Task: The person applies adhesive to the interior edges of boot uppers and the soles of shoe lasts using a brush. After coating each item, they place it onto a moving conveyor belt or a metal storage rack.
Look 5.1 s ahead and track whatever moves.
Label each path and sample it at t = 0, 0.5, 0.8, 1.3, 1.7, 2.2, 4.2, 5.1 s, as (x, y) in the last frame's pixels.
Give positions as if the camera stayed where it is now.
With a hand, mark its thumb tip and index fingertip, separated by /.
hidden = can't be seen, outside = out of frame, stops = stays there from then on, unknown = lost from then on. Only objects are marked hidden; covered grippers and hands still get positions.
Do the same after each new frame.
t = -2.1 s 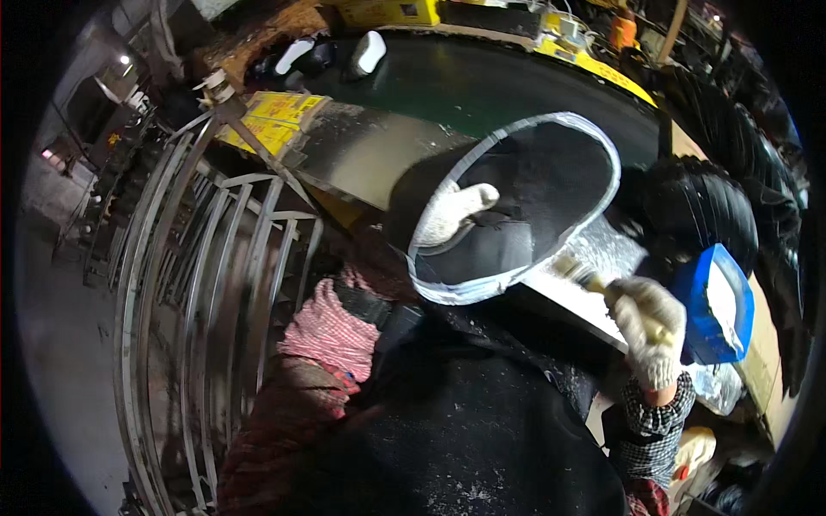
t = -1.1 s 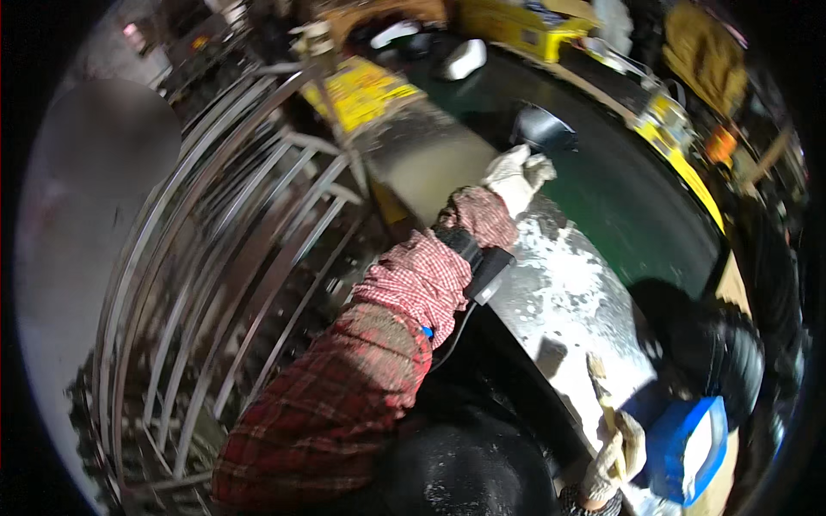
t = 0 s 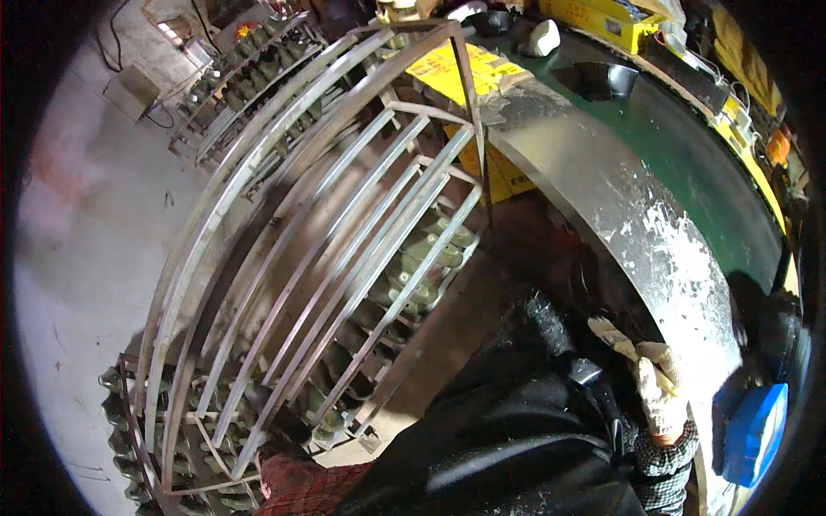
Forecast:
wooden-handled glue brush: (627, 350) (648, 342) (690, 346) (755, 353) hidden hidden (666, 341) hidden
green shoe last with white insole: hidden (330, 298) (386, 249) (482, 248) (574, 254) (556, 279) (568, 308) (602, 75)
left hand: (270, 369)/(265, 371) (331, 316)/(340, 317) (371, 240)/(382, 241) (547, 331)/(596, 298) (655, 313)/(676, 330) (575, 291)/(604, 332) (551, 286)/(586, 316) (767, 279)/(764, 301)
right hand: (638, 364)/(641, 357) (659, 362)/(661, 351) (708, 363)/(699, 357) (770, 389)/(760, 369) unknown

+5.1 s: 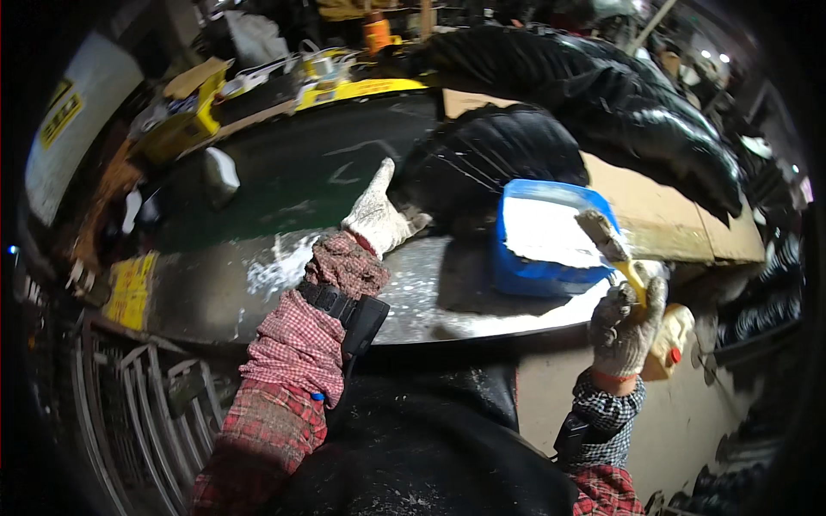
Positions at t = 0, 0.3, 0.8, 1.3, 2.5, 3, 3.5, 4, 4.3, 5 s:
wooden-handled glue brush: (621, 261) (632, 261) (618, 233) (602, 238) (300, 412) (411, 233) (419, 300) (399, 281) (354, 304) (610, 218)
black boot upper: (423, 181) (434, 172) (339, 281) (239, 266) (314, 278) (284, 323) (194, 202) stops
green shoe last with white insole: hidden hidden hidden hidden (178, 388) (178, 388) (178, 388) (180, 398) (198, 395) (260, 366)
left hand: (390, 164)/(419, 173) (397, 169)/(393, 163) (335, 317)/(327, 298) (251, 300)/(266, 276) (291, 313)/(293, 294) (269, 331)/(271, 308) (234, 220)/(254, 216) (211, 392)/(195, 396) (199, 404)/(201, 392) (232, 375)/(291, 338)
right hand: (653, 282)/(634, 271) (674, 294)/(660, 273) (635, 235)/(631, 231) (646, 279)/(639, 254) (330, 420)/(313, 395) (445, 234)/(435, 223) (442, 302)/(442, 287) (410, 274)/(416, 268) (363, 299)/(369, 291) (622, 220)/(624, 215)

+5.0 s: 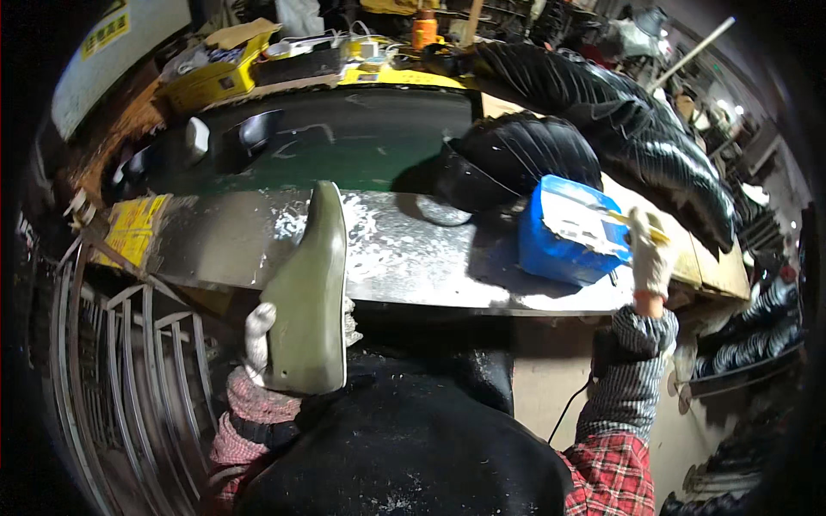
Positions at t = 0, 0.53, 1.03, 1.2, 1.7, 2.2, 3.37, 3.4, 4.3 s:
wooden-handled glue brush: (622, 219) (410, 273) (388, 203) (338, 271) (390, 308) (348, 331) (621, 243) (635, 252) (614, 265)
green shoe last with white insole: (310, 294) (341, 314) (367, 312) (362, 311) (359, 284) (367, 313) (243, 128) stops
left hand: (266, 306)/(332, 280) (292, 328)/(331, 325) (307, 330)/(342, 329) (306, 330)/(338, 324) (291, 314)/(322, 306) (303, 342)/(330, 330) (275, 196)/(297, 200) (305, 187)/(329, 192) (295, 328)/(313, 307)
right hand: (633, 221)/(634, 219) (438, 277)/(436, 263) (402, 194)/(396, 199) (361, 262)/(354, 257) (406, 301)/(408, 296) (379, 296)/(385, 300) (640, 269)/(632, 253) (656, 278)/(648, 263) (638, 263)/(629, 259)

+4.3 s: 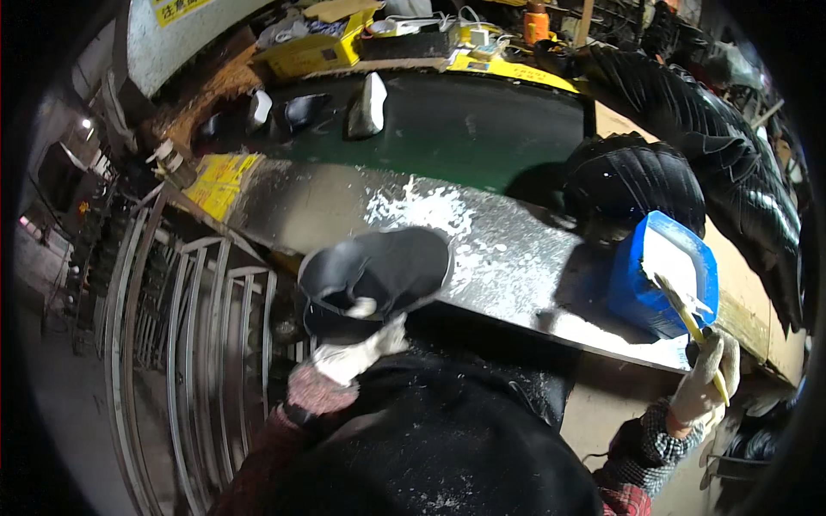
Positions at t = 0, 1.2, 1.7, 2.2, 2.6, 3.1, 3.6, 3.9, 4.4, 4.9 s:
wooden-handled glue brush: (690, 325) (577, 305) (527, 323) (562, 305) (455, 297) (422, 286) (411, 286) (427, 270) (449, 276) (722, 276)
black boot upper: (374, 281) (453, 237) (397, 250) (374, 117) stops
green shoe last with white insole: hidden hidden hidden hidden hidden hidden hidden hidden (272, 367) (375, 281)
left hand: (366, 315)/(388, 297) (430, 234)/(440, 237) (383, 264)/(392, 244) (359, 154)/(365, 143) (256, 450)/(245, 447) (265, 470)/(272, 480) (293, 362)/(280, 361) (285, 351)/(287, 355) (293, 385)/(315, 376) (333, 309)/(393, 276)
right hand: (713, 330)/(706, 322) (605, 314)/(595, 302) (559, 324)/(554, 313) (592, 307)/(582, 302) (474, 286)/(474, 284) (431, 276)/(441, 273) (412, 272)/(428, 273) (427, 253)/(445, 256) (467, 274)/(469, 269) (745, 287)/(739, 280)

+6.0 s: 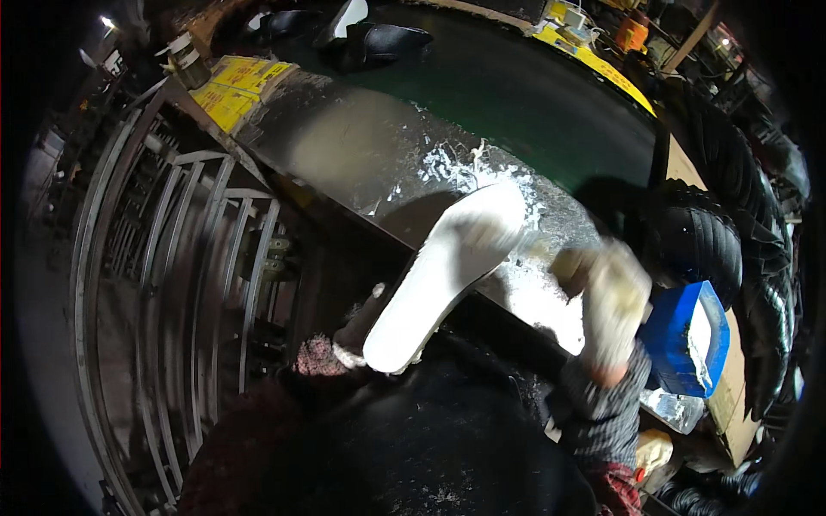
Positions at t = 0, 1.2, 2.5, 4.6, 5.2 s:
wooden-handled glue brush: (549, 258) (519, 276) (709, 383) (618, 278) (610, 315)
green shoe last with white insole: (441, 275) (444, 277) (392, 23) stops
black boot upper: hidden hidden (654, 226) (452, 225) (490, 220)
left hand: (376, 282)/(426, 297) (368, 282)/(411, 299) (629, 180)/(628, 196) (434, 237)/(440, 221) (477, 241)/(481, 239)
right hand: (597, 261)/(587, 259) (540, 315)/(538, 294) (708, 418)/(714, 403) (647, 297)/(635, 278) (632, 329)/(625, 316)

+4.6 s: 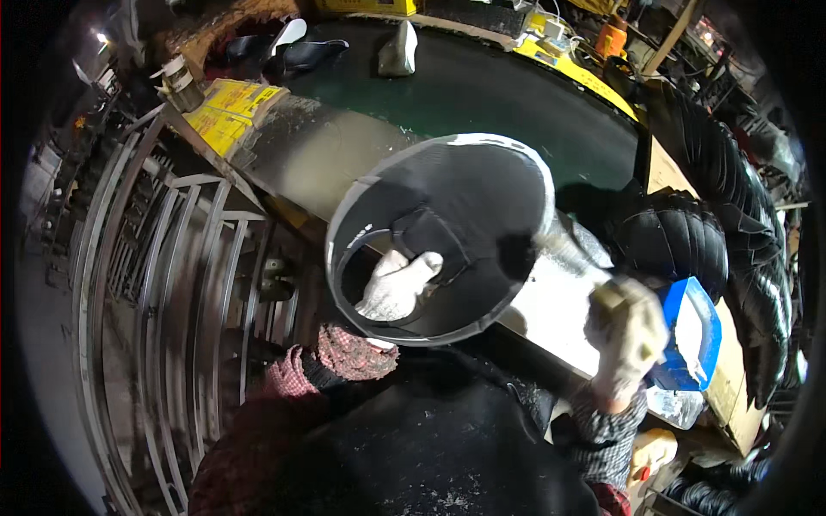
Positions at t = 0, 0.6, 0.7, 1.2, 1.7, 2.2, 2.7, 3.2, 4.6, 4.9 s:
wooden-handled glue brush: (598, 280) (593, 317) (547, 374) (567, 359) (606, 350) (528, 275) (497, 249) (643, 261) (511, 312) (468, 371)
black boot upper: (439, 240) (475, 234) (480, 233) (426, 244) (443, 79) stops
green shoe last with white insole: hidden hidden hidden hidden hidden hidden (261, 353) (295, 320) (433, 292) (438, 287)
left hand: (420, 252)/(425, 237) (458, 253)/(463, 252) (475, 243)/(481, 257) (422, 263)/(432, 247) (451, 176)/(466, 187) (279, 368)/(281, 373) (268, 338)/(275, 339) (267, 367)/(319, 336) (377, 299)/(425, 318) (383, 299)/(429, 309)
right hand: (627, 295)/(615, 278) (616, 329)/(608, 316) (606, 367)/(598, 354) (586, 374)/(590, 355) (624, 359)/(615, 346) (551, 298)/(559, 270) (516, 248)/(525, 248) (675, 296)/(673, 272) (549, 304)/(541, 295) (498, 361)/(496, 346)

